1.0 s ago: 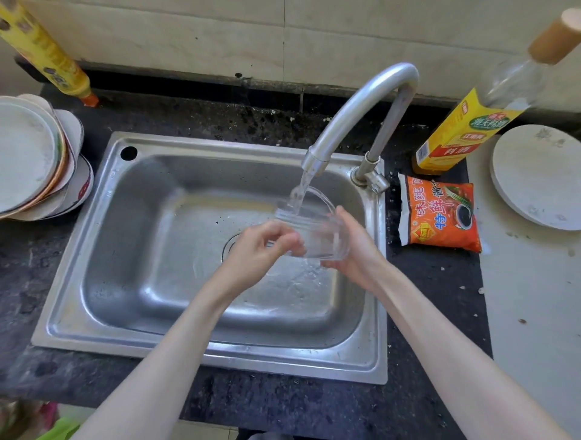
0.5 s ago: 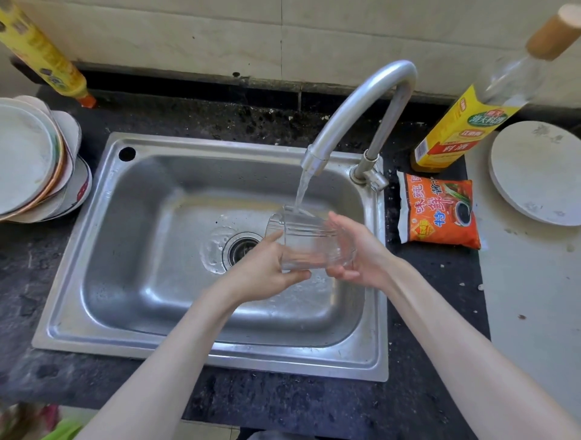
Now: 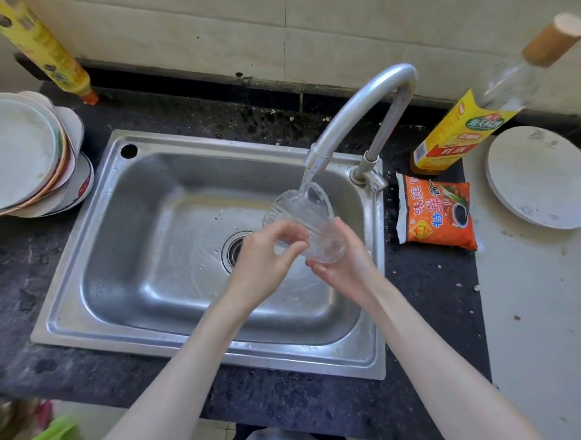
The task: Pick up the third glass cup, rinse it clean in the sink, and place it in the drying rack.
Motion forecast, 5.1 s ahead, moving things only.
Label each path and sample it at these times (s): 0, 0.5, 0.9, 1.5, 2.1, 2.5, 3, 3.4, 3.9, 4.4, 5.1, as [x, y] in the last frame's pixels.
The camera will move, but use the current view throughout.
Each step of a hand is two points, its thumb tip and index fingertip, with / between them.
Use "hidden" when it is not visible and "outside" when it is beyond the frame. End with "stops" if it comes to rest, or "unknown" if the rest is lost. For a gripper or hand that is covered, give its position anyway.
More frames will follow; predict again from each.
clear ribbed glass mug: [306, 227] [306, 221] [296, 227] [283, 239] [289, 237] [289, 254] [273, 269] [271, 265] [510, 355] hidden hidden
left hand: [305, 242]/[307, 240] [306, 239]/[312, 233] [271, 231]/[271, 227] [260, 241]/[261, 237] [269, 238]/[270, 234] [260, 252]/[257, 249] [235, 272]/[237, 275] [251, 248]/[257, 275] [350, 362]/[339, 274] unknown
right hand: [327, 218]/[304, 225] [322, 220]/[302, 225] [320, 205]/[314, 213] [367, 197]/[377, 188] [384, 172]/[402, 160] [338, 227]/[327, 229] [313, 246]/[292, 234] [314, 270]/[324, 286] [537, 392]/[542, 423] unknown

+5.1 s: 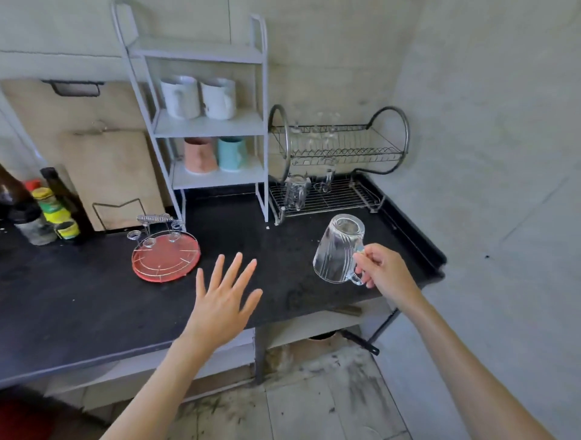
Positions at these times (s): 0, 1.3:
clear ribbed glass mug: [339, 249] [323, 187]
left hand: [259, 293]/[252, 257] [306, 198]/[291, 194]
right hand: [354, 256]/[356, 267] [331, 192]/[331, 195]

